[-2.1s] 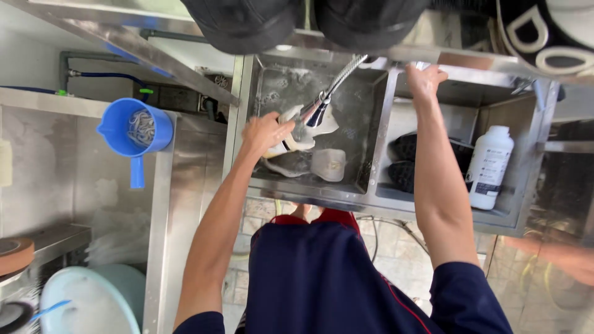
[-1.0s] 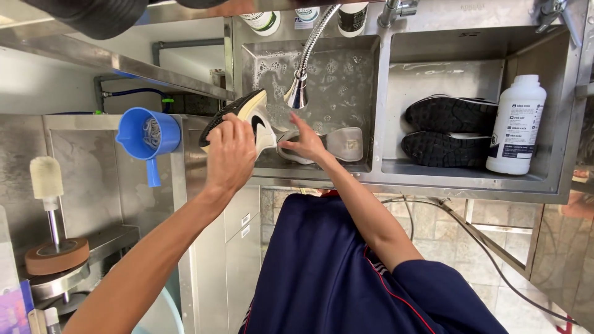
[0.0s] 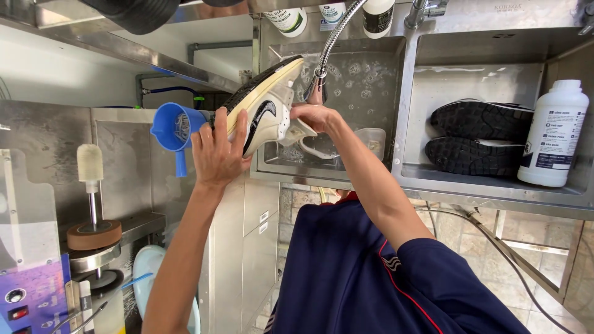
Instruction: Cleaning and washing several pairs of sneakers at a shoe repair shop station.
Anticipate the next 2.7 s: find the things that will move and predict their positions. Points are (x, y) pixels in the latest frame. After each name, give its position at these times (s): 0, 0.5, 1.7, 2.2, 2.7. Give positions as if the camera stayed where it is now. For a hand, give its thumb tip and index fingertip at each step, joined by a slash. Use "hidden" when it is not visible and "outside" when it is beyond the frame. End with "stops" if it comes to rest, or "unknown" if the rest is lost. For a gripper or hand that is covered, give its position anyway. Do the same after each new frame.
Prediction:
white and grey Nike sneaker: (260, 109) (253, 91) (248, 113) (301, 187) outside
left hand: (256, 141)/(241, 110) (252, 138)/(222, 113) (285, 156)/(244, 142) (319, 216)/(332, 203) outside
right hand: (288, 116)/(279, 114) (277, 117)/(266, 88) (284, 124)/(262, 84) (396, 226)/(404, 202) outside

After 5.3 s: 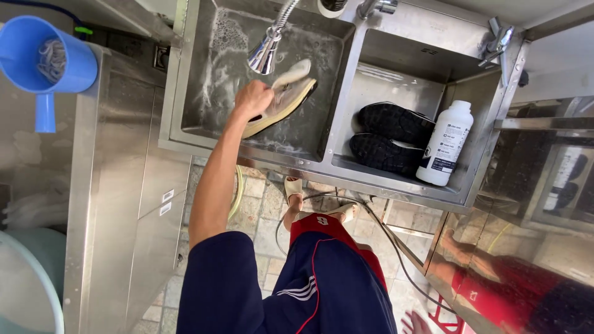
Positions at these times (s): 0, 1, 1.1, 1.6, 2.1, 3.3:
white and grey Nike sneaker: (280, 100) (280, 113) (271, 118) (275, 116) (278, 110) (265, 114)
left hand: (271, 95)/(269, 101) (246, 108)/(225, 91) (251, 131)/(242, 91) (256, 115)/(266, 98) (258, 94)/(263, 88) (186, 114)/(217, 102)
right hand: (415, 310)/(417, 303) (281, 137)/(318, 89) (279, 144)/(308, 89) (276, 146)/(297, 88) (267, 138)/(302, 80) (252, 128)/(306, 93)

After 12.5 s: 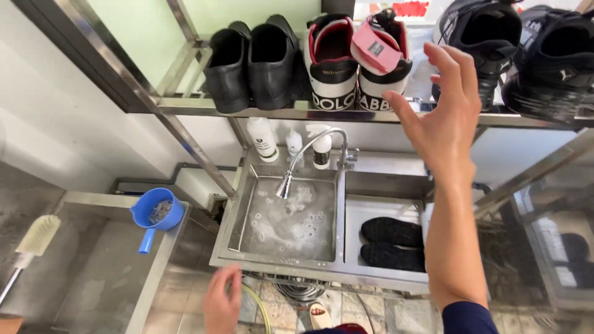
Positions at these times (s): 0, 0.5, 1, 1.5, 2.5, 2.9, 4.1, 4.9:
black Puma sneaker: (480, 45) (471, 74) (422, 154) (374, 232) (217, 307) (226, 316) outside outside
black Puma sneaker: (552, 60) (544, 98) (500, 166) (456, 235) (261, 263) (261, 270) outside outside
left hand: (237, 279)/(236, 272) (330, 249)/(329, 241) (293, 272)/(295, 269) (369, 222)/(402, 224) (223, 299)/(230, 281) (211, 320)/(230, 300) outside outside
right hand: (393, 93)/(431, 49) (500, 94)/(549, 67) unknown

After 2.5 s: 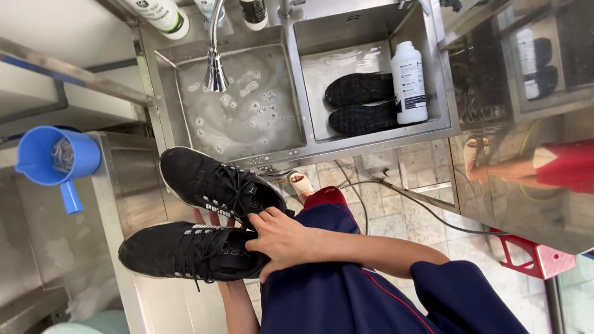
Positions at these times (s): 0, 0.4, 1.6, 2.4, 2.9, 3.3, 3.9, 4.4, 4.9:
black Puma sneaker: (193, 251) (209, 248) outside outside outside outside outside outside outside
black Puma sneaker: (223, 187) (226, 193) outside outside outside outside outside outside outside
left hand: (198, 231)/(198, 209) (196, 247)/(207, 222) outside outside outside outside outside outside outside
right hand: (267, 284)/(254, 249) (270, 265)/(267, 242) (158, 331)/(161, 307) outside outside outside outside outside outside

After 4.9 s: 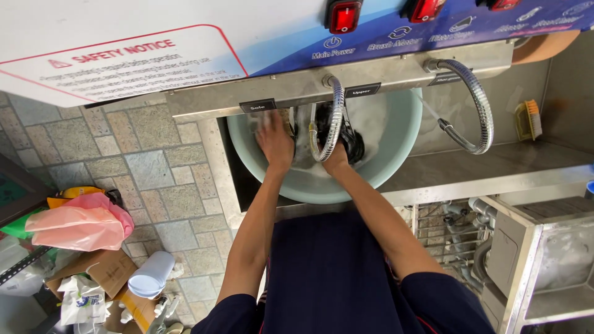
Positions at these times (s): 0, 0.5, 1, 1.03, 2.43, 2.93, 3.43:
black Puma sneaker: (280, 130) (298, 130) (287, 126) (286, 125) (287, 134) (297, 129) (288, 114)
black Puma sneaker: (340, 135) (354, 114) (348, 117) (346, 118) (353, 128) (340, 124) (325, 108)
left hand: (286, 134)/(269, 108) (296, 127)/(275, 114) (295, 142)/(273, 112) (291, 141)/(274, 111) (285, 150)/(268, 130) (293, 147)/(281, 133) (294, 167)/(289, 156)
right hand: (329, 158)/(319, 139) (340, 129)/(378, 106) (350, 136)/(354, 118) (348, 138)/(350, 121) (341, 137)/(346, 124) (346, 136)/(353, 104) (329, 129)/(343, 122)

